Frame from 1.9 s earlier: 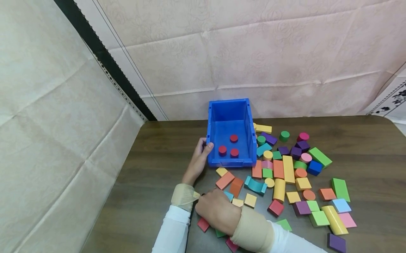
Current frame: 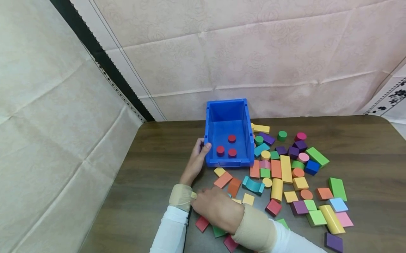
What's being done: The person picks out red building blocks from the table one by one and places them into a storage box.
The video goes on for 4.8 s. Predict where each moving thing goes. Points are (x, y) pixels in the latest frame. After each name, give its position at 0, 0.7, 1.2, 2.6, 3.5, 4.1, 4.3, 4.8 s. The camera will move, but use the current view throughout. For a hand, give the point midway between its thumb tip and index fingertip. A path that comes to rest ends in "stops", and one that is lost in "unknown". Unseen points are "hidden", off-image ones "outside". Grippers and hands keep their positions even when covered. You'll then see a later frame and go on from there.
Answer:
right hand: (200, 212) (196, 209) (196, 208) (197, 199) (199, 188) (198, 182) stops

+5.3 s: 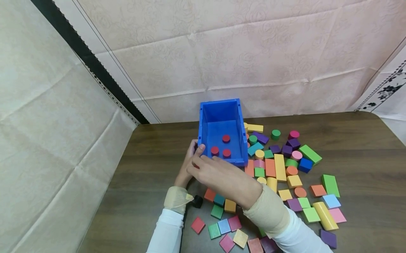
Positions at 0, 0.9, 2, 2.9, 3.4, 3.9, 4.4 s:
small red cylinder block: (195, 166) (197, 160) (203, 153) (210, 147) (215, 143) (217, 142) (220, 141)
right hand: (193, 177) (195, 174) (196, 164) (203, 156) (208, 153) (210, 152) (214, 151)

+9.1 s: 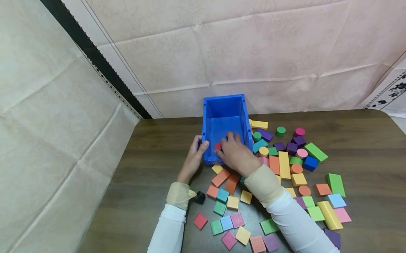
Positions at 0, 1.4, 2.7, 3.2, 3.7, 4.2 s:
right hand: (217, 146) (209, 155) (186, 194) (186, 206) (187, 212) (192, 217)

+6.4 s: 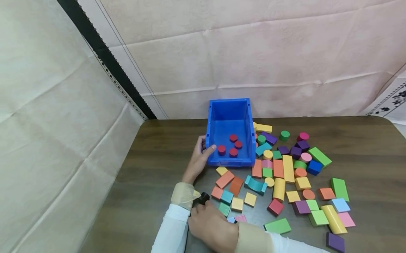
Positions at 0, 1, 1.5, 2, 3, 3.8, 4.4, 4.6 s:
red cube block: hidden hidden (202, 215) (206, 199) (212, 177) (215, 159) (216, 152) (217, 151)

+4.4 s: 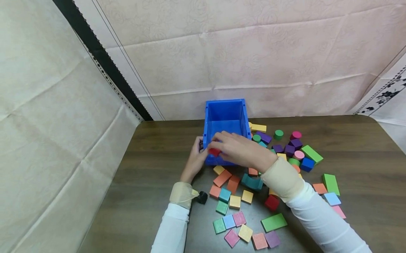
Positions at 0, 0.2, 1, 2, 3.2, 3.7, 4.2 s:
red cube block: (214, 151) (215, 150) (217, 144) (219, 131) (225, 117) (227, 117) (229, 121)
right hand: (212, 155) (213, 153) (214, 146) (217, 135) (222, 121) (224, 119) (228, 121)

